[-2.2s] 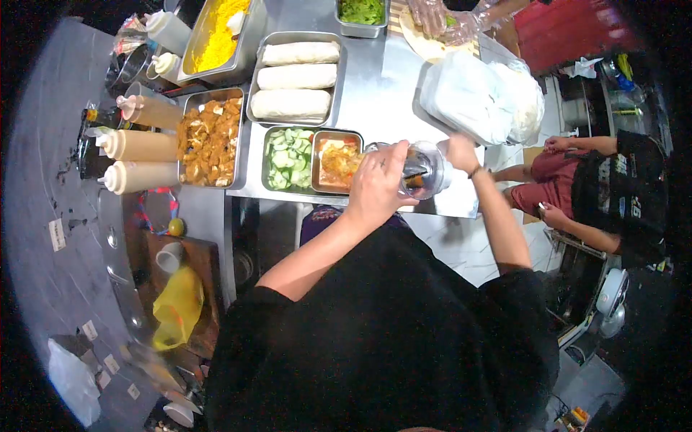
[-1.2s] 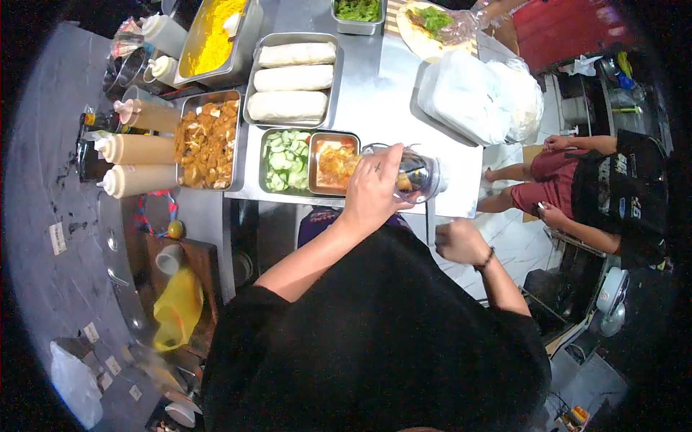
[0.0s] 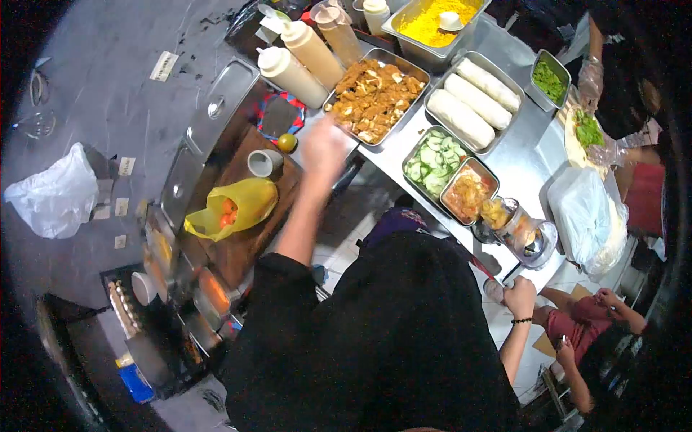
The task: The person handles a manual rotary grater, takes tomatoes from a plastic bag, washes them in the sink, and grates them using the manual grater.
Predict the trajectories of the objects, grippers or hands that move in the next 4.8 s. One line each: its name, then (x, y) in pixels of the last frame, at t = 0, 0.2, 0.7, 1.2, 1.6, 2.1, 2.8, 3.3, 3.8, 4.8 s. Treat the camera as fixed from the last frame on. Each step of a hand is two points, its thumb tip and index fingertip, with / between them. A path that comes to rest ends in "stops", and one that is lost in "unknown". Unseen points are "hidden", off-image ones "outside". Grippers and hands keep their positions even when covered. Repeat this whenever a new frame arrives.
manual rotary grater: (519, 232) (521, 237) (507, 237) (525, 247) (538, 247) (528, 242) (523, 243) (539, 242) (529, 239) (529, 234)
yellow-green tomato: (287, 143) (297, 141) (339, 138) (549, 249) (540, 236) stops
left hand: (348, 134)/(337, 120) (289, 140)/(286, 137) (349, 149)/(347, 129) (538, 262)/(563, 240) (524, 266)/(555, 240) (528, 260)/(549, 243) (528, 261)/(557, 234) (527, 258)/(558, 233) (528, 259)/(555, 230) (524, 265)/(549, 224)
right hand: (506, 285)/(513, 285) (505, 281)/(513, 283) (510, 281)/(511, 284) (510, 282)/(511, 280) (523, 309)/(529, 307) (564, 224)/(567, 219) (514, 268)/(517, 268) (566, 274)/(573, 271) (545, 231)/(549, 226) (578, 240)/(581, 236)

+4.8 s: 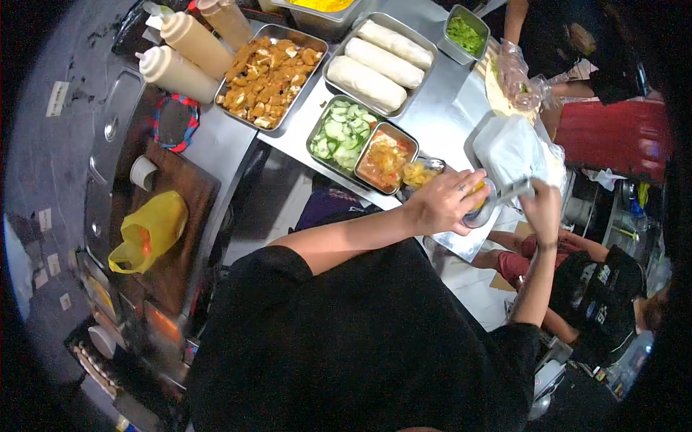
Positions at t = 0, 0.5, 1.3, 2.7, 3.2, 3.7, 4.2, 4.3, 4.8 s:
manual rotary grater: (463, 194) (465, 198) (471, 203) (463, 200) (458, 195) (477, 206) (460, 199) (461, 200) (478, 207)
yellow-green tomato: (476, 192) (478, 194) (476, 198) (474, 200) (474, 199) (474, 199) (477, 203) (478, 207) (475, 191)
left hand: (464, 227)/(485, 183) (461, 230)/(486, 186) (468, 223)/(489, 186) (467, 223)/(486, 184) (469, 224)/(489, 188) (468, 223)/(489, 187) (470, 224)/(494, 193) (467, 225)/(494, 200) (461, 223)/(484, 200)
right hand: (519, 193)/(521, 187) (472, 268)/(476, 256) (475, 267)/(480, 261) (450, 259)/(453, 257) (474, 189)/(476, 184) (521, 207)/(521, 196) (449, 244)/(450, 234) (450, 242)/(450, 234) (503, 244)/(506, 238)

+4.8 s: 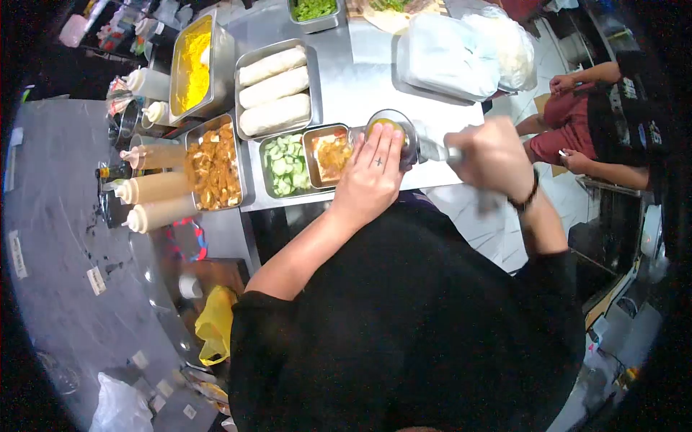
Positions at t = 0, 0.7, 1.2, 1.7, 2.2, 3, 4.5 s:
manual rotary grater: (398, 143) (399, 140) (380, 142) (374, 143) (405, 145) (396, 151) (397, 145)
left hand: (403, 167)/(398, 132) (408, 159)/(393, 129) (405, 163)/(393, 134) (407, 165)/(392, 141) (413, 165)/(395, 134) (407, 177)/(390, 118) (393, 141)/(394, 114)
right hand: (457, 154)/(455, 146) (448, 191)/(448, 189) (432, 89)/(431, 80) (458, 182)/(450, 170) (435, 155)/(439, 149) (432, 110)/(427, 102) (447, 210)/(446, 201)

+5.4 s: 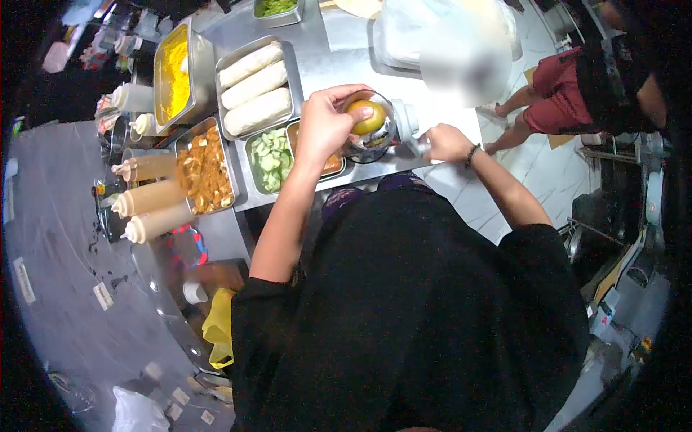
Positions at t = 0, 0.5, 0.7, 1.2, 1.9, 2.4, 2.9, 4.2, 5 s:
manual rotary grater: (376, 127) (376, 127) (379, 125) (366, 129) (352, 131) (361, 130) (353, 130) (377, 130) (378, 131)
left hand: (370, 108)/(370, 90) (368, 103)/(369, 89) (370, 101)/(370, 88) (282, 124)/(280, 115) (331, 158)/(342, 140) (340, 159)/(347, 150) (324, 168)/(329, 145) (350, 161)/(351, 139) (341, 167)/(318, 111)
right hand: (428, 153)/(422, 142) (408, 56)/(401, 44) (416, 111)/(413, 104) (426, 120)/(421, 105) (378, 115)/(365, 102) (392, 124)/(381, 108) (392, 118)/(382, 104) unknown

